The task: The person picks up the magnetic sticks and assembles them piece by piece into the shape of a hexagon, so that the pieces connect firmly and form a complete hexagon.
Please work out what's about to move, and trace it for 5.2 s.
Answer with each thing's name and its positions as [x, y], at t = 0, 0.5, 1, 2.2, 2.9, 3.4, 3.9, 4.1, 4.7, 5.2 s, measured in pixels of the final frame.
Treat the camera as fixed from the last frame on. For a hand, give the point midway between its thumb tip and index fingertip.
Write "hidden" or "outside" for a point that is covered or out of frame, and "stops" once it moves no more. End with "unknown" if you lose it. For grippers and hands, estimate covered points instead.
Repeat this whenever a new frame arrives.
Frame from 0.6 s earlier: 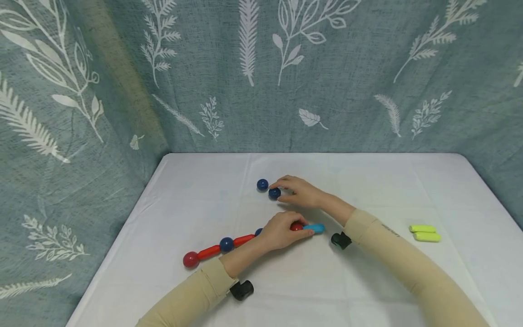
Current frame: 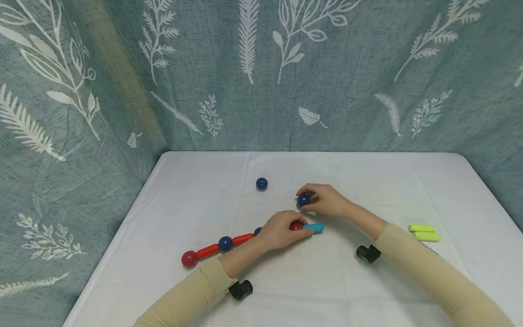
red and blue magnetic stick-and-ball chain: [243, 239] [243, 239] [243, 238] [260, 223] [268, 232] [272, 244] [263, 236] [274, 253] stops
light blue magnetic stick: [313, 228] [313, 228] [312, 227] [318, 207] [316, 206] [301, 204] [296, 206] [302, 207] [298, 203] [297, 204]
dark blue magnetic ball: [304, 200] [331, 218] [329, 223] [335, 207] [332, 205] [317, 200] [311, 202] stops
left hand: [298, 227] [298, 228] [294, 224] [244, 255] [284, 277] [307, 280] [309, 242] [301, 209] [302, 199] [300, 199]
right hand: [288, 202] [314, 218] [308, 225] [314, 208] [311, 205] [297, 202] [298, 199] [311, 200] [362, 204] [399, 219]

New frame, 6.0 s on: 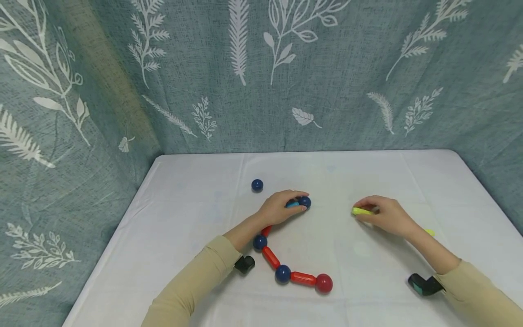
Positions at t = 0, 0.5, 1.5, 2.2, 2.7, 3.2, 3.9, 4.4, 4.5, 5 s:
red and blue magnetic stick-and-ball chain: [270, 257] [271, 259] [256, 268] [255, 278] stops
light blue magnetic stick: [293, 205] [292, 206] [276, 213] hidden hidden hidden hidden hidden hidden [258, 230]
dark blue magnetic ball: [305, 203] [304, 204] [284, 207] [270, 209] [270, 210] [268, 209] [267, 209] [269, 208] [270, 208] hidden
dark blue magnetic ball: [257, 185] [257, 185] [257, 185] [257, 185] [257, 185] [267, 185] [301, 200] [301, 205] stops
yellow magnetic stick: [363, 212] [323, 207] [300, 207] [283, 207] stops
left hand: [295, 200] [294, 200] [275, 208] [273, 208] [272, 208] [270, 208] [270, 208] [272, 208] [273, 208] [282, 203]
right hand: [343, 210] [305, 205] [292, 206] [276, 200] [252, 183] [253, 186] [286, 198] [287, 203] stops

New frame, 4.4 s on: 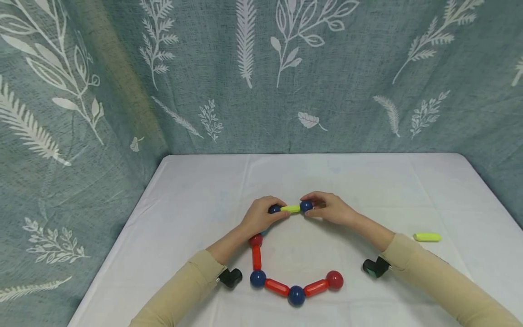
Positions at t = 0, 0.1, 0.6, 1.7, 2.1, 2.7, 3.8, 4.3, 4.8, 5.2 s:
red and blue magnetic stick-and-ball chain: [258, 279] [258, 279] [257, 278] [258, 277] [258, 277] [255, 278] [258, 258] [266, 219] [270, 222] [273, 224]
light blue magnetic stick: hidden hidden [263, 230] [265, 230] [264, 230] [263, 230] [270, 221] [301, 190] [303, 193] [303, 195]
dark blue magnetic ball: [275, 209] [275, 209] hidden hidden hidden hidden [280, 210] [316, 188] [317, 195] [319, 196]
dark blue magnetic ball: [306, 206] [306, 206] [306, 207] [306, 206] [306, 206] [305, 208] [312, 207] [341, 206] [340, 212] [339, 217]
yellow magnetic stick: [290, 209] [291, 209] [292, 207] [294, 206] [294, 207] [292, 208] [296, 208] [328, 198] [326, 207] [326, 208]
yellow magnetic stick: [427, 237] [427, 237] [427, 237] [424, 235] [398, 227] [330, 220] [324, 221] [340, 224] [329, 237] [327, 237]
left hand: [277, 209] [278, 209] [287, 204] [295, 204] [295, 204] [294, 206] [314, 283] [292, 258] [304, 245] [308, 246]
right hand: [292, 204] [293, 204] [294, 205] [400, 231] [378, 227] [314, 215] [299, 206] [327, 216] [317, 236] [314, 237]

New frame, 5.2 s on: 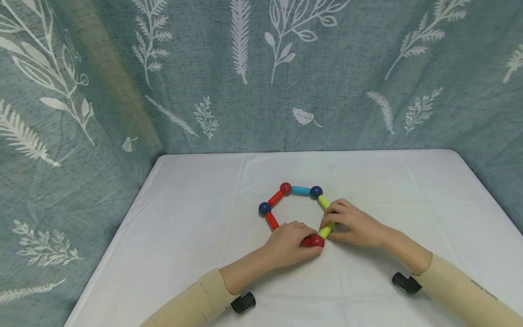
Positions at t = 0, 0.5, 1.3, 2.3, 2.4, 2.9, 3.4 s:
red and blue magnetic stick-and-ball chain: [271, 221] [273, 222] [284, 222] [285, 218] [285, 216] stops
light blue magnetic stick: [301, 191] [301, 191] [307, 186] [307, 182] [306, 181] stops
dark blue magnetic ball: [316, 192] [316, 192] [321, 184] [322, 181] [321, 179] stops
dark blue magnetic ball: [337, 211] [336, 217] [340, 207] [340, 203] [340, 201] [339, 196] [340, 196]
yellow magnetic stick: [324, 203] [324, 203] [329, 194] [331, 192] [330, 190] [329, 185] [329, 185]
yellow magnetic stick: [326, 232] [327, 230] [336, 221] [335, 217] [336, 214] [335, 209] [334, 209]
left hand: [307, 241] [267, 195] [272, 198] [269, 201] [270, 200] [270, 195] unknown
right hand: [313, 231] [314, 203] [320, 196] [326, 199] [326, 197] [325, 192] unknown

